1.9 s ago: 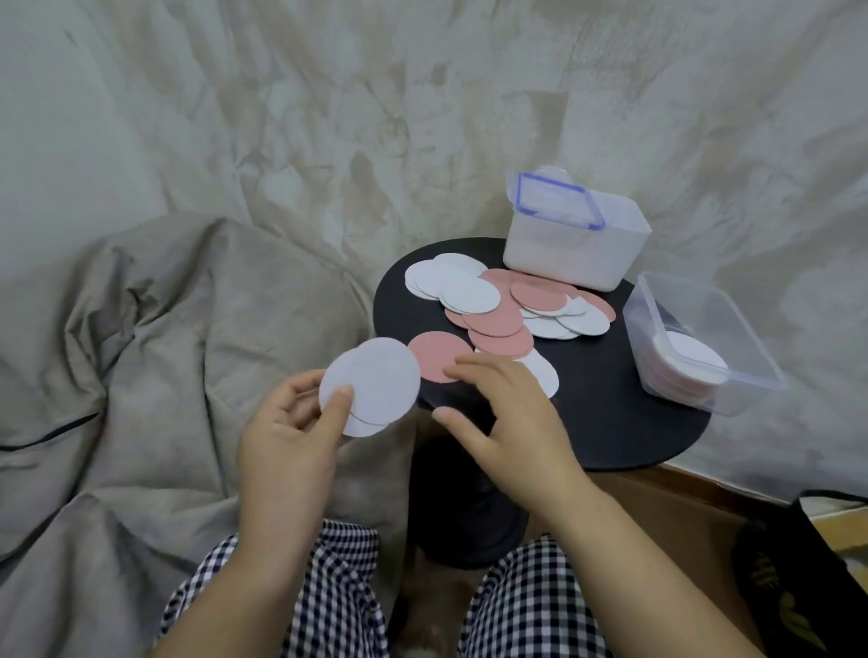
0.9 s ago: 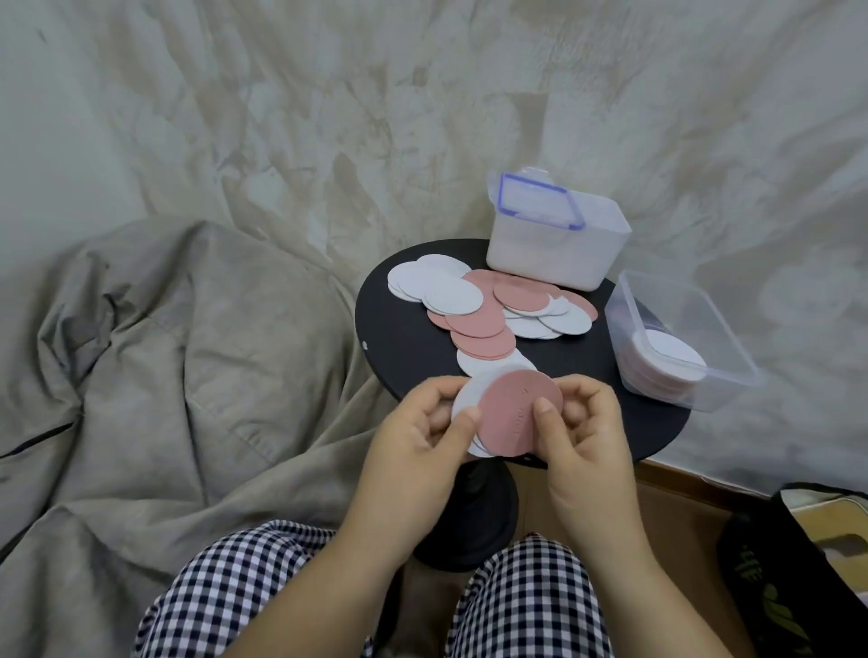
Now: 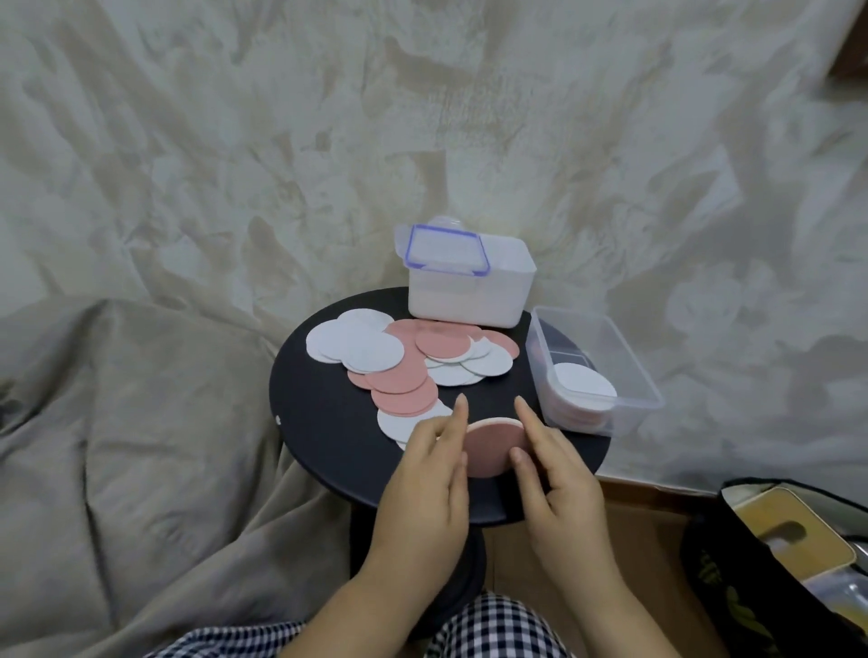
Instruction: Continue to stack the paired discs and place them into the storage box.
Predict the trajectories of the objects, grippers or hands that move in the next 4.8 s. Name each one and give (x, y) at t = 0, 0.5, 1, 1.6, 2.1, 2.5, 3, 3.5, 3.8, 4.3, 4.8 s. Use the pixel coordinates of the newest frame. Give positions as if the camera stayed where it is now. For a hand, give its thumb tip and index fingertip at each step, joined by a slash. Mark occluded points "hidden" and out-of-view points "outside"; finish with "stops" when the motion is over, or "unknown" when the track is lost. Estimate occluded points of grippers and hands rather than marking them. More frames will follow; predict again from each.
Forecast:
clear plastic storage box: (591, 370) (591, 370) (591, 370) (591, 370) (591, 370) (591, 370) (591, 370) (591, 370) (590, 371) (601, 385) (597, 400)
pair of white discs: (491, 440) (494, 440) (494, 441) (589, 374) hidden hidden hidden hidden hidden hidden hidden
pink disc: (492, 449) (493, 456) (497, 457) (616, 379) (634, 355) (613, 364) (609, 369) (603, 372) (641, 405) stops
left hand: (471, 453)/(471, 389) (462, 446)/(477, 425) (463, 446)/(471, 431) (541, 410)/(535, 367) (578, 404)/(560, 357) (579, 406)/(564, 359) (580, 407)/(566, 359) (576, 406)/(561, 358) (571, 405)/(558, 351) (575, 419)/(578, 369) (545, 392)/(551, 373)
right hand: (514, 451)/(513, 395) (521, 457)/(522, 422) (523, 452)/(525, 419) (618, 370)/(620, 344) (617, 348)/(604, 338) (589, 365)/(576, 355) (576, 376)/(569, 357) (576, 382)/(568, 356) (614, 378)/(624, 338) (667, 408)/(681, 383) (681, 397)/(685, 375)

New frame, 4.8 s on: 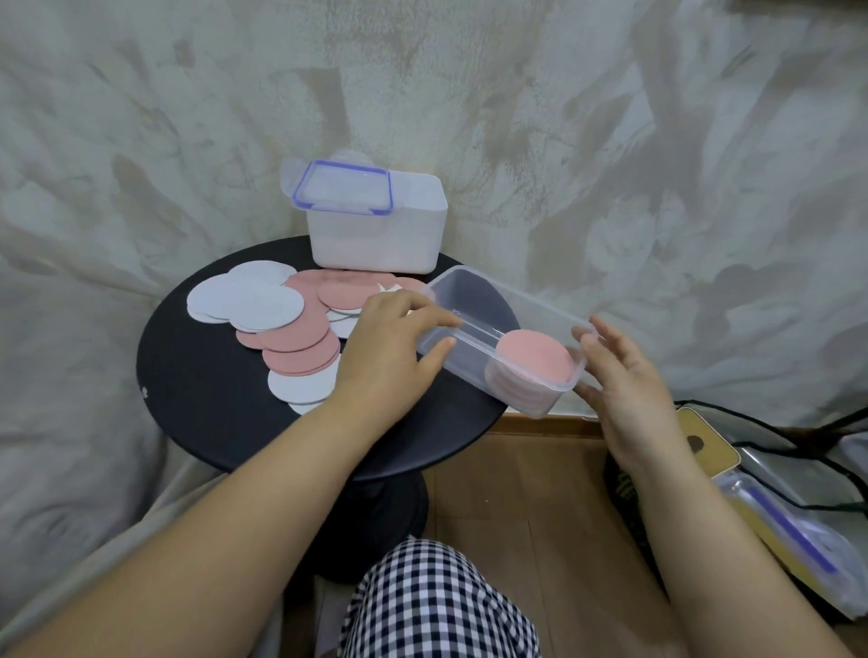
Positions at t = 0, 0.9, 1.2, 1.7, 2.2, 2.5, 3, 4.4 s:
clear plastic storage box: (505, 342) (476, 352) (468, 355) (452, 351) (476, 324) stops
pink disc: (293, 331) (293, 331) (293, 331) (293, 331) (293, 331) (293, 331) (293, 331) (321, 393)
left hand: (448, 338)/(455, 317) (446, 405)/(428, 291) (459, 423)/(422, 312) (424, 394)/(385, 305) (436, 361)/(424, 305) (429, 367)/(420, 308) (289, 368)/(288, 320) (165, 391)/(168, 378)
right hand: (583, 332)/(589, 310) (532, 376)/(560, 320) (515, 385)/(547, 348) (454, 427)/(507, 329) (498, 374)/(532, 321) (504, 390)/(546, 335) (348, 434)/(341, 409) (305, 425)/(310, 395)

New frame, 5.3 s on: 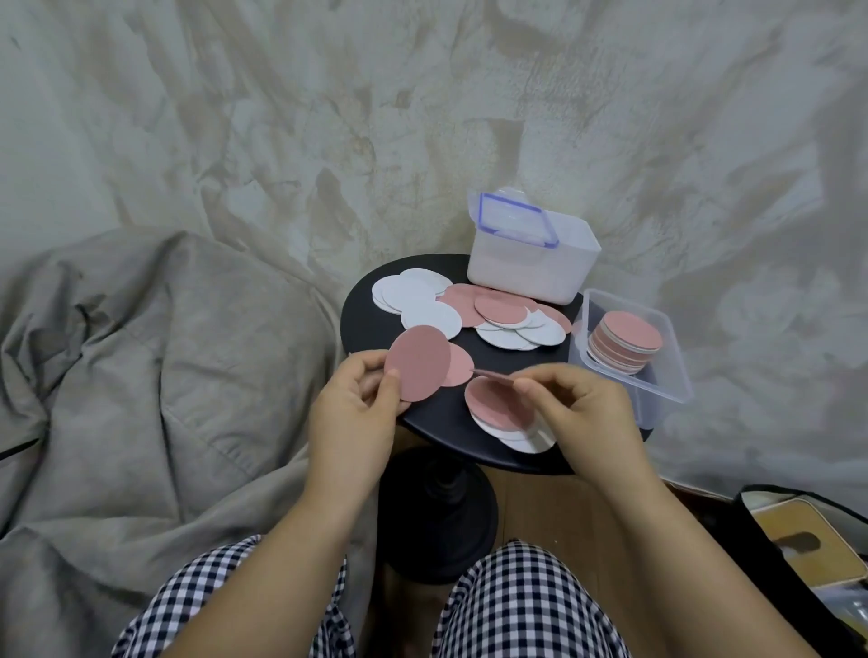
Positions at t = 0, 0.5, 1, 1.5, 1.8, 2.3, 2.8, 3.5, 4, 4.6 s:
pink disc: (416, 362) (399, 373) (341, 370) (447, 386) (443, 371) (444, 378) (441, 376) (529, 351) (629, 359) hidden
pink disc: (496, 374) (405, 372) (344, 367) (453, 379) (444, 377) (444, 382) (441, 379) (531, 353) (631, 357) (605, 382)
pink disc: (454, 365) (453, 363) (427, 383) (480, 373) (446, 366) (446, 376) (442, 376) (529, 352) (626, 361) hidden
left hand: (393, 367)/(403, 358) (381, 374)/(384, 361) (322, 372)/(317, 364) (436, 390)/(442, 366) (418, 371)/(433, 332) (419, 379)/(424, 341) (410, 380)/(410, 342) (488, 364)/(487, 325) (612, 381)/(607, 331) (615, 385)/(610, 336)
right hand: (516, 381)/(508, 378) (450, 350)/(450, 327) (428, 398)/(417, 387) (488, 349)/(478, 342) (463, 371)/(462, 317) (471, 383)/(461, 336) (472, 381)/(458, 344) (556, 354)/(558, 321) (643, 340)/(628, 324) (608, 360)/(593, 356)

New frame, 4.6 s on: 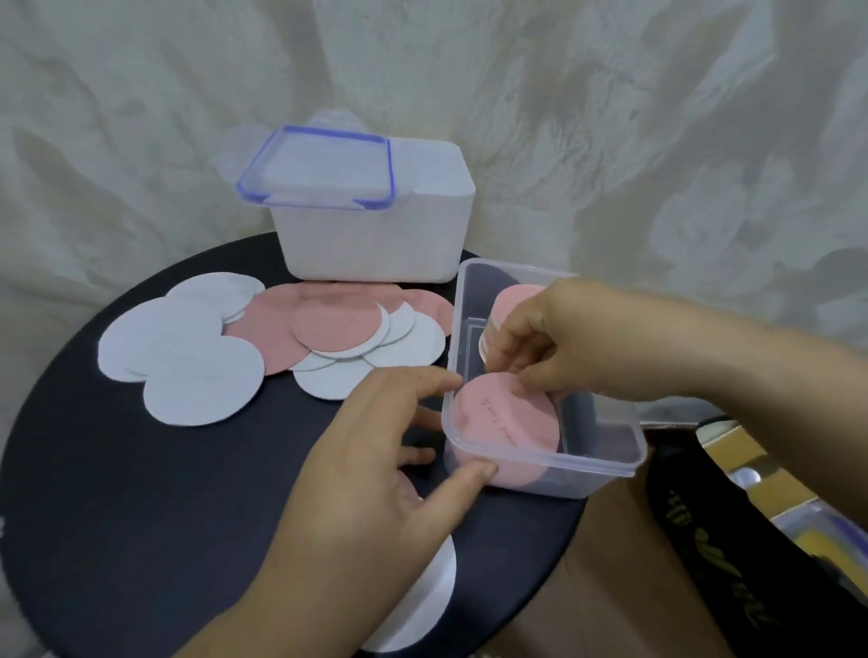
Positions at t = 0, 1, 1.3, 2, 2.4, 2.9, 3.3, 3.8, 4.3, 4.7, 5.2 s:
pink disc: (505, 426) (502, 438) (500, 438) (499, 446) stops
pink disc: hidden hidden hidden (317, 598) outside outside outside outside outside outside outside
white disc: (337, 631) (337, 631) (337, 631) (337, 631) (337, 631) (327, 572) (317, 592) (246, 604) (78, 618) (209, 654) outside
white disc: (418, 597) (418, 597) (418, 597) (418, 597) (418, 597) (418, 597) (418, 597) (418, 597) (385, 564) (374, 591) (360, 589)
left hand: (504, 478)/(483, 378) (494, 466)/(475, 385) (496, 466)/(477, 386) (340, 640)/(358, 514) (210, 629)/(271, 557) (102, 557)/(72, 585) (133, 564)/(91, 575) (153, 596)/(158, 572) (53, 594)/(20, 597) (192, 631)/(179, 628) (324, 601)/(275, 563)
right hand: (505, 383)/(481, 380) (517, 401)/(475, 378) (513, 402)/(471, 378) outside/(328, 525) outside/(359, 521) (334, 619)/(338, 526) (302, 623)/(328, 544) (337, 464)/(306, 537) outside/(358, 570) (394, 600)/(367, 586) (363, 574)/(354, 528)

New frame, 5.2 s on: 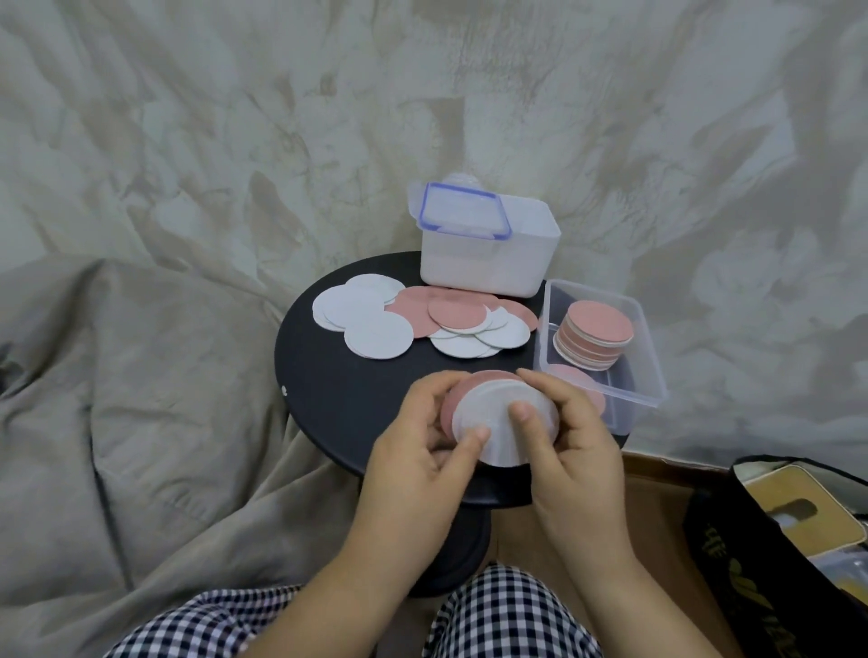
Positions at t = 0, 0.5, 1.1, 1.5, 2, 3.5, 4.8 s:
pink disc: (479, 402) (494, 412) (481, 415) (484, 419) (618, 337) hidden hidden
white disc: (496, 418) (499, 419) (484, 423) (488, 426) (627, 334) hidden hidden
white disc: (505, 422) (495, 421) (482, 423) (485, 427) (621, 338) (571, 392) (575, 391)
left hand: (485, 426)/(481, 384) (473, 430)/(472, 370) (445, 423)/(455, 390) (443, 424)/(457, 399) (560, 405)/(549, 346) (563, 395)/(567, 349) (578, 395)/(574, 357)
right hand: (515, 404)/(515, 378) (505, 415)/(505, 357) (514, 426)/(509, 376) (511, 428)/(512, 393) (645, 325)/(634, 301) (584, 367)/(553, 351) (591, 331)/(570, 299)

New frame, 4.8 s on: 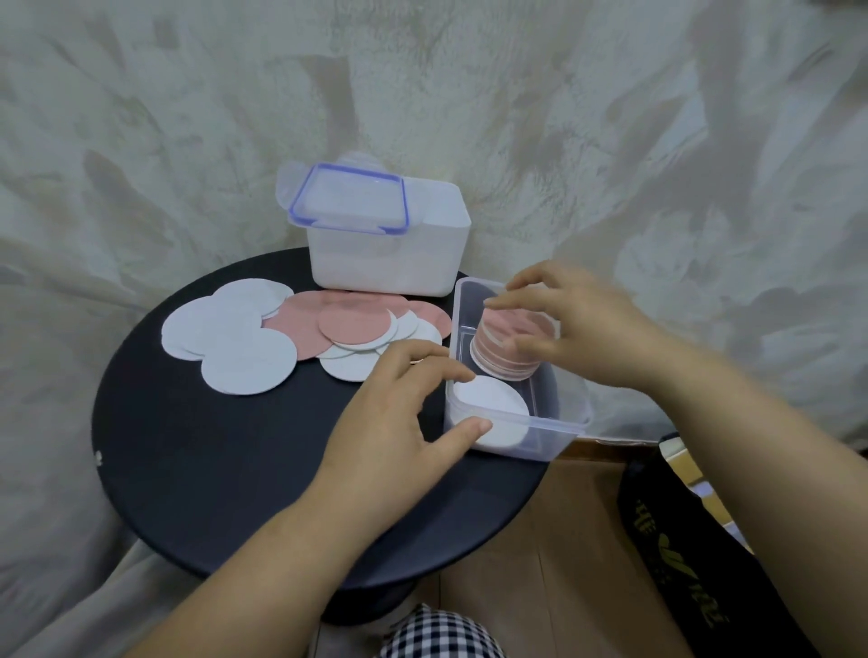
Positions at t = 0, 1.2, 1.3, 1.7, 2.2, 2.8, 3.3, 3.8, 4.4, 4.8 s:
white disc: hidden hidden (250, 372) (244, 409) (219, 504) (128, 571) outside (70, 555) (274, 502) (320, 473)
pink disc: (354, 323) (351, 320) (350, 319) (336, 389) (341, 514) (220, 541) (55, 514) (138, 510) (288, 472) (331, 462)
white disc: (248, 361) (257, 359) (237, 358) (230, 366) (230, 366) (230, 366) (233, 393) (283, 535) (301, 499) (330, 474)
left hand: (488, 425)/(482, 378) (286, 380)/(280, 341) (287, 420)/(291, 367) (258, 467)/(277, 422) (239, 587)/(252, 511) (140, 531)/(168, 507) outside (65, 519)/(64, 516) (275, 491)/(276, 470) (300, 492)/(281, 392)
right hand: (506, 338)/(481, 302) (294, 376)/(297, 314) (296, 371)/(318, 317) (318, 444)/(309, 406) (321, 617)/(327, 515) (241, 491)/(258, 489) (214, 461)/(233, 392) (276, 603)/(264, 535) (312, 473)/(306, 441) (324, 475)/(307, 420)

